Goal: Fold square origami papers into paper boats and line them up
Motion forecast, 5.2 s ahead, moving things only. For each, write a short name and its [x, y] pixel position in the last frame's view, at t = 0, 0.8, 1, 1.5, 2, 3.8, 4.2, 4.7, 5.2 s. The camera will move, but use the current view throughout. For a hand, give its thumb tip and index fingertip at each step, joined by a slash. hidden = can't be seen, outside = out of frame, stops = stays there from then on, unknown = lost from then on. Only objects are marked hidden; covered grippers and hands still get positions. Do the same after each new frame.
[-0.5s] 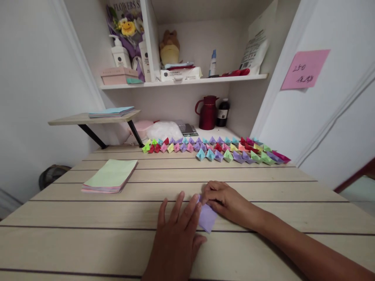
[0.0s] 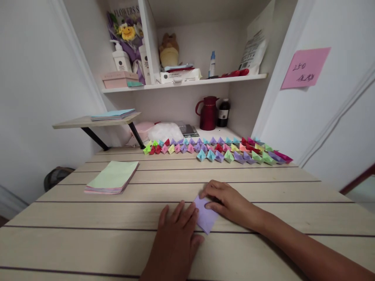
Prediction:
purple origami paper: [204, 214] [206, 215] [206, 219] [209, 225] [214, 244] [221, 257] [217, 253] [212, 235] [211, 260]
left hand: [203, 236]/[201, 214] [202, 236]/[206, 216] [203, 236]/[207, 219] [202, 237]/[206, 219] outside/[211, 231] [209, 268]/[218, 262] [205, 267]/[215, 257] [201, 276]/[200, 270] outside/[199, 247]
right hand: [207, 206]/[200, 200] [204, 207]/[205, 198] [205, 205]/[198, 195] [208, 212]/[210, 207] [209, 227]/[209, 223] [220, 268]/[188, 221] [219, 271]/[209, 256] [208, 225]/[211, 226] [199, 250]/[199, 242]

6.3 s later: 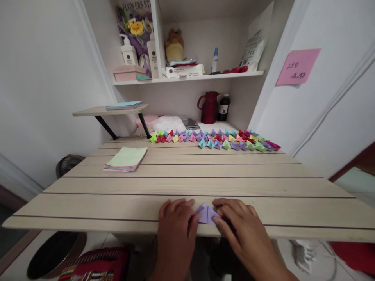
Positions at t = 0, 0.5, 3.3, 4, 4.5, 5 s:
purple origami paper: [207, 215] [205, 214] [212, 248] [207, 248] [204, 252] [204, 251]
left hand: [195, 215]/[198, 212] [192, 211]/[195, 204] [201, 239]/[204, 264] [196, 233]/[217, 253] [196, 232]/[221, 244] [197, 234]/[209, 249]
right hand: [218, 219]/[217, 221] [219, 214]/[211, 206] unknown

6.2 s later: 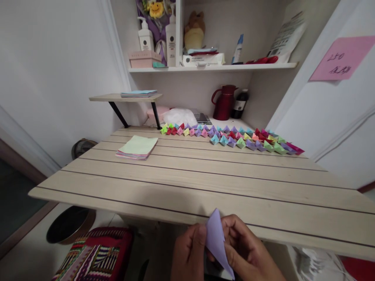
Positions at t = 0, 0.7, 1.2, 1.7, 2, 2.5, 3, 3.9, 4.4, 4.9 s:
purple origami paper: [217, 242] [221, 233] [220, 224] [218, 214] [212, 210] [217, 214] [214, 215] [207, 215] [206, 214] [205, 212]
left hand: [207, 224]/[212, 253] [202, 226]/[194, 204] unknown

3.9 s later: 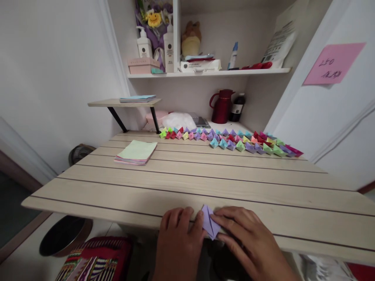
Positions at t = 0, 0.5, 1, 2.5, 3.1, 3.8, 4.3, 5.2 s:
left hand: [203, 226]/[204, 213] [205, 230]/[207, 216] [204, 222]/[198, 198] [197, 217]/[201, 221] [190, 217]/[199, 204] [194, 231]/[208, 218] [199, 224]/[202, 213] [193, 207]/[194, 212]
right hand: [223, 237]/[212, 215] [224, 244]/[208, 233] [224, 244]/[206, 228] [214, 214]/[215, 219] [212, 213]/[212, 214] [214, 220]/[210, 209] [215, 222]/[212, 208] [210, 213]/[211, 217]

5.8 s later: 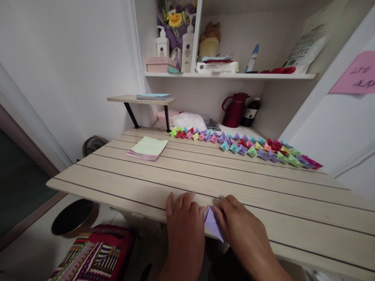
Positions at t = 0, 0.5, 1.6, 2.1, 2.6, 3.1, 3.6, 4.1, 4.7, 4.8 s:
purple origami paper: [212, 223] [215, 225] [221, 242] [245, 237] [221, 232] [222, 223] [223, 224] [222, 222] stops
left hand: [200, 208]/[201, 210] [206, 233]/[216, 217] [216, 248]/[211, 223] [233, 235]/[229, 240] [215, 217]/[215, 222] [209, 201]/[217, 196] [217, 234]/[222, 223] [215, 227]/[222, 228] [215, 215]/[214, 221] [216, 214]/[213, 219]
right hand: [217, 207]/[218, 213] [220, 207]/[221, 210] [227, 251]/[219, 244] unknown

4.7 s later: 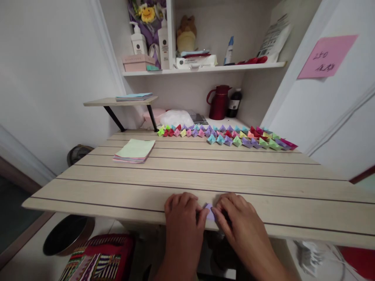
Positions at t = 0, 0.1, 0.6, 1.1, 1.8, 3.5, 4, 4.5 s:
purple origami paper: [209, 212] [209, 211] [208, 212] [210, 215] [202, 210] [227, 255] [223, 261] [224, 261]
left hand: [204, 209]/[203, 214] [204, 207]/[202, 212] [194, 207]/[199, 204] [207, 229]/[211, 210] [190, 231]/[203, 213] [219, 249]/[215, 267] [214, 252]/[215, 279] [212, 252]/outside
right hand: [216, 208]/[218, 213] [216, 208]/[219, 212] [215, 210]/[210, 211] [219, 224]/[209, 209] [217, 241]/[206, 219] unknown

